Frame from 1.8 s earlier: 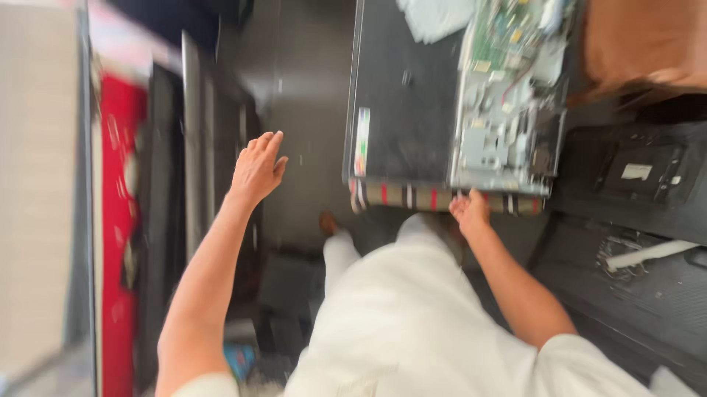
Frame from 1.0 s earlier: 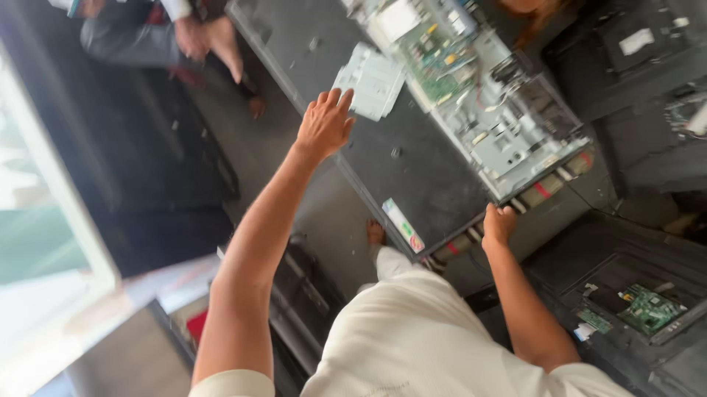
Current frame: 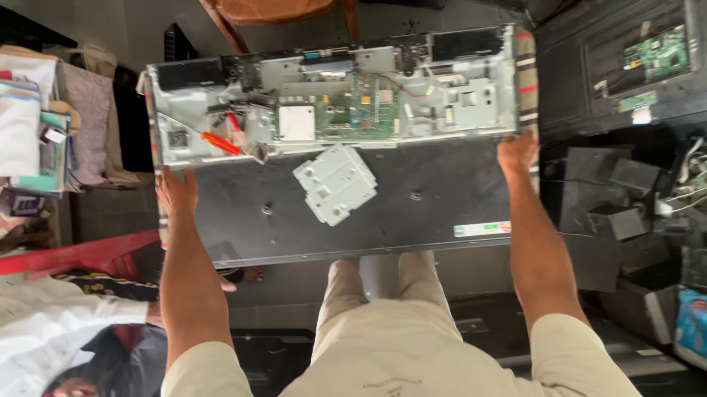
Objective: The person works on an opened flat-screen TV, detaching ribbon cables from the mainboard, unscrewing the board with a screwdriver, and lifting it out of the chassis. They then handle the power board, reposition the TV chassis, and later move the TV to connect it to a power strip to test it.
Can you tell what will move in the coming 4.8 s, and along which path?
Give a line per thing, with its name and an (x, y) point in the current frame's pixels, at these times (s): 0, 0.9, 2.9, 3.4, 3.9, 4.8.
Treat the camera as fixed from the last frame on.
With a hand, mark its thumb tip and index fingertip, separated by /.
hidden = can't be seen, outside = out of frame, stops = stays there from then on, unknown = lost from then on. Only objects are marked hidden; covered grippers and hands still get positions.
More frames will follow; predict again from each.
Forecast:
opened flat-screen TV with exposed boards: (337, 149) (335, 154) (385, 150) (429, 228) (394, 288) (290, 294)
left hand: (195, 156)/(164, 151) (167, 148)/(159, 161) unknown
right hand: (508, 125)/(526, 124) (523, 128)/(531, 140) (533, 339)/(508, 337) outside outside (108, 332)/(115, 312)

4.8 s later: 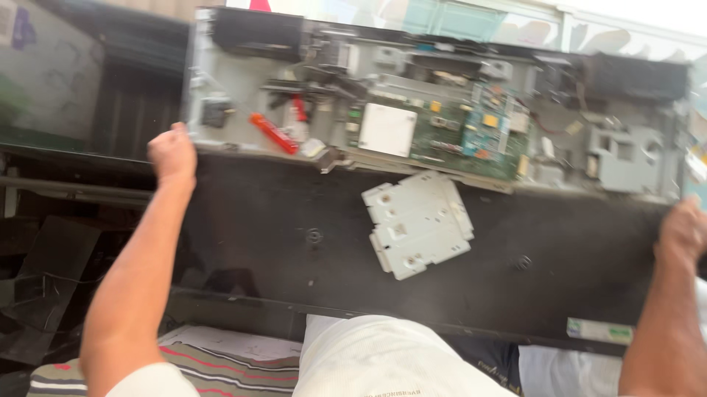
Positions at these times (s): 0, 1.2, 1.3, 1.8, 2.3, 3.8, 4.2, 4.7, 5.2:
opened flat-screen TV with exposed boards: (425, 182) (397, 173) (401, 174) (403, 173) (405, 172) (403, 175) (403, 172) (370, 172) (370, 172)
left hand: (177, 115)/(187, 138) (241, 120)/(241, 133) (240, 122)/(242, 131) (241, 116)/(240, 128) (243, 116)/(243, 132) (246, 119)/(247, 132) (248, 116)/(248, 130) (293, 179)/(287, 170) (211, 381)/(202, 376)
right hand: (686, 188)/(669, 211) (583, 185)/(572, 205) (582, 186)/(572, 204) (578, 197)/(575, 210) (576, 204)/(572, 208) (561, 204)/(575, 207) (557, 195)/(575, 202) (532, 186)/(543, 172) (258, 272)/(245, 275)

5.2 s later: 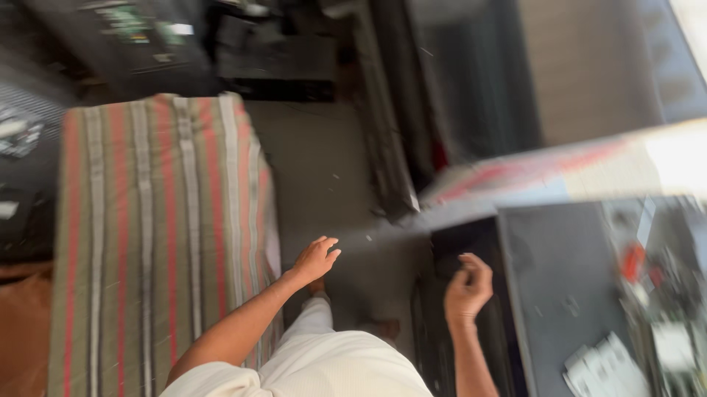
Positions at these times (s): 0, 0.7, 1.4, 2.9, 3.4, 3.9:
left hand: (342, 247)/(340, 236) (212, 129)/(197, 119) (135, 40)/(96, 30) unknown
right hand: (470, 266)/(465, 255) (316, 143)/(311, 134) outside outside outside outside

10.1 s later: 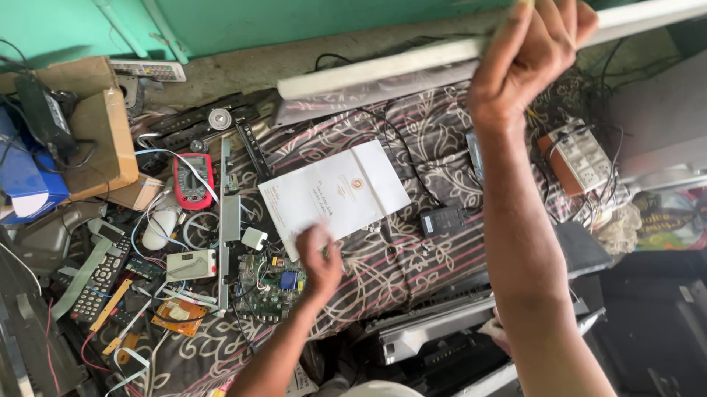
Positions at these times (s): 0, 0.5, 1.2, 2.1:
black flat-screen TV with silver edge: (470, 61) (488, 79) (490, 73) (475, 78)
black power adapter cable: (398, 135) (326, 73) (335, 80) (320, 39)
left hand: (327, 229)/(321, 220) (311, 65)/(315, 68) (407, 88)/(397, 82) (308, 49)/(307, 6)
right hand: (526, 7)/(507, 52) (548, 80)/(513, 100) (552, 96)/(519, 113) (511, 97)/(519, 109)

